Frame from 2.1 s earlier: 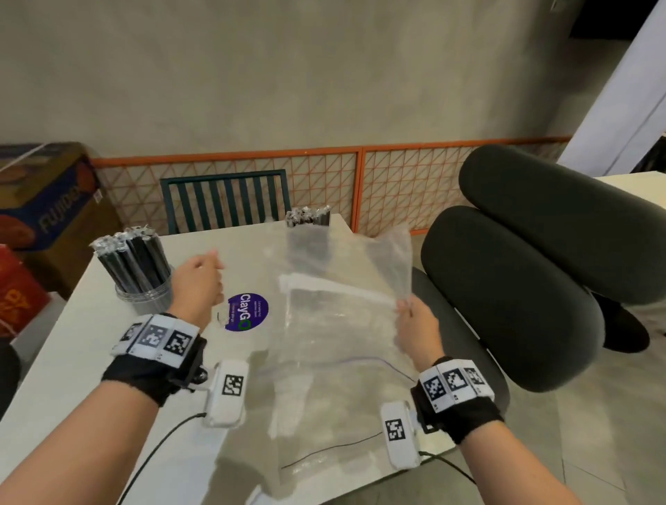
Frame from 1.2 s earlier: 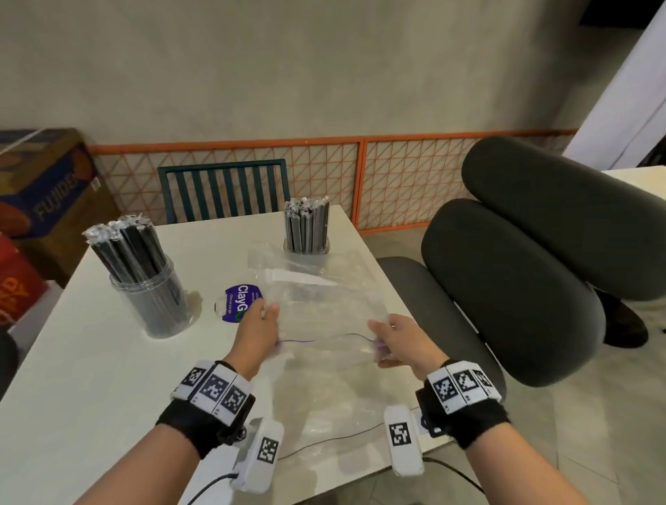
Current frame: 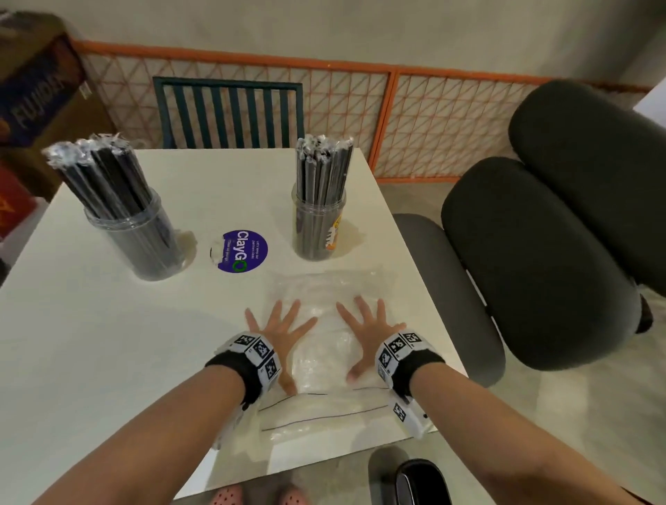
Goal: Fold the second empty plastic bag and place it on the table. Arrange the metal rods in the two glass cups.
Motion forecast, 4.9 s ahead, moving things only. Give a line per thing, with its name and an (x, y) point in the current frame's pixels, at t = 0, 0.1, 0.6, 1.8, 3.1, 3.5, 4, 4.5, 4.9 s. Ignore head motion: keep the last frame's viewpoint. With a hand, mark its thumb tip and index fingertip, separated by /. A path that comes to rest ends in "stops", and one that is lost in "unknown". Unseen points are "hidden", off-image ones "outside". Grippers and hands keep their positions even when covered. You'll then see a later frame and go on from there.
clear plastic bag: (327, 344) (324, 341) (312, 342) (356, 147) stops
bundle of wrapped metal rods: (322, 185) (322, 185) (322, 185) (322, 182) (323, 181) (322, 179) (323, 168) (324, 176) (323, 179)
left hand: (292, 396)/(314, 316) (291, 397)/(312, 317) (306, 361)/(316, 286) (333, 169)/(299, 136) (346, 181)/(308, 140) (332, 167)/(298, 127) (336, 159)/(305, 120) (332, 167)/(314, 138) (339, 178)/(296, 135)
right hand: (350, 383)/(339, 304) (351, 384)/(339, 307) (322, 341)/(322, 280) (324, 182)/(343, 166) (329, 197)/(324, 162) (331, 193)/(326, 148) (331, 168)/(328, 139) (327, 172)/(331, 144) (324, 191)/(354, 151)

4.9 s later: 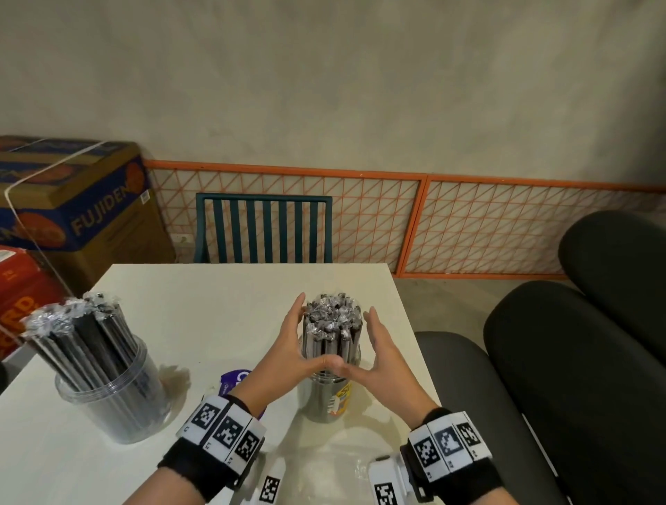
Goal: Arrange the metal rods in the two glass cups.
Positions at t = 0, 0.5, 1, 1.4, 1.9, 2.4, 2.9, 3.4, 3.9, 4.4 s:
bundle of wrapped metal rods: (331, 342) (332, 327) (330, 336) (332, 336) (326, 326) (328, 331) (328, 332) (327, 338) stops
left hand: (347, 357)/(304, 288) (346, 329)/(319, 281) (345, 356)/(314, 291) (347, 352)/(309, 283) (343, 330)/(331, 281) (352, 357)/(314, 285) (341, 347)/(311, 291) (335, 361)/(293, 299) (110, 424)/(111, 423) (75, 359)/(69, 299)
right hand: (330, 363)/(371, 304) (336, 331)/(363, 291) (318, 363)/(371, 307) (314, 346)/(378, 292) (331, 327)/(360, 294) (329, 356)/(357, 309) (329, 361)/(366, 312) (343, 382)/(379, 339) (217, 387)/(215, 361) (40, 381)/(134, 298)

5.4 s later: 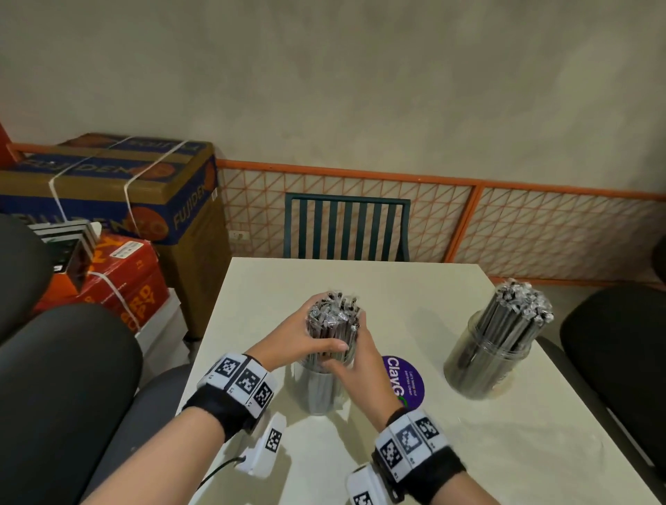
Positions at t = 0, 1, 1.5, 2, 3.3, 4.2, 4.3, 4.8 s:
bundle of wrapped metal rods: (330, 333) (328, 334) (327, 341) (328, 342) (329, 346) stops
left hand: (345, 348)/(338, 295) (342, 328)/(337, 303) (349, 348)/(338, 312) (348, 352)/(335, 306) (357, 362)/(334, 311) (336, 353)/(320, 304) (335, 353)/(317, 305) (327, 365)/(305, 312)
right hand: (323, 358)/(358, 306) (326, 333)/(332, 299) (327, 341)/(329, 304) (330, 348)/(346, 296) (334, 363)/(341, 308) (335, 358)/(348, 301) (335, 359)/(347, 303) (340, 363)/(348, 307)

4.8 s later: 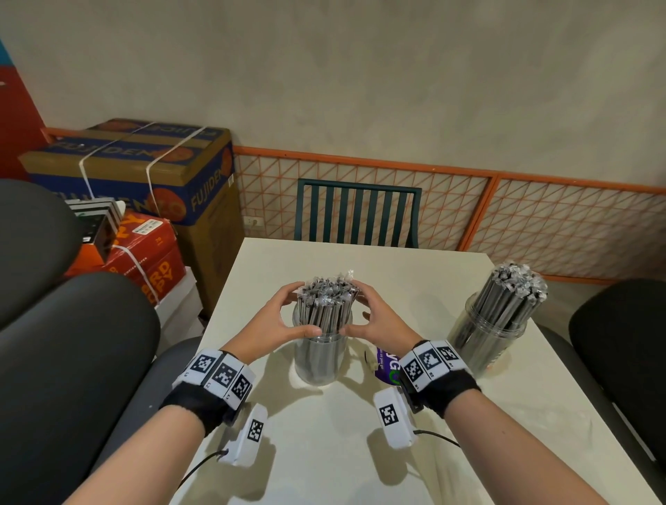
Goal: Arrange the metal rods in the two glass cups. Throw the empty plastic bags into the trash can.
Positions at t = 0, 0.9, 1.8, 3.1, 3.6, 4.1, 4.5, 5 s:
clear plastic bag: (536, 437) (536, 437) outside (583, 474) (584, 444) outside outside hidden
clear plastic bag: hidden outside outside (535, 454) (533, 423) (645, 456) (606, 467) hidden
bundle of wrapped metal rods: (325, 314) (337, 324) stops
left hand: (323, 329)/(307, 282) (441, 449)/(411, 431) outside/(501, 495) (502, 446)/(505, 431) (521, 398)/(485, 379) (597, 415)/(626, 423) (599, 414)/(591, 426) unknown
right hand: (338, 330)/(348, 280) (612, 484)/(631, 460) outside/(595, 495) (596, 455)/(562, 415) (612, 486)/(559, 437) outside/(648, 372) (636, 455)/(607, 387) unknown

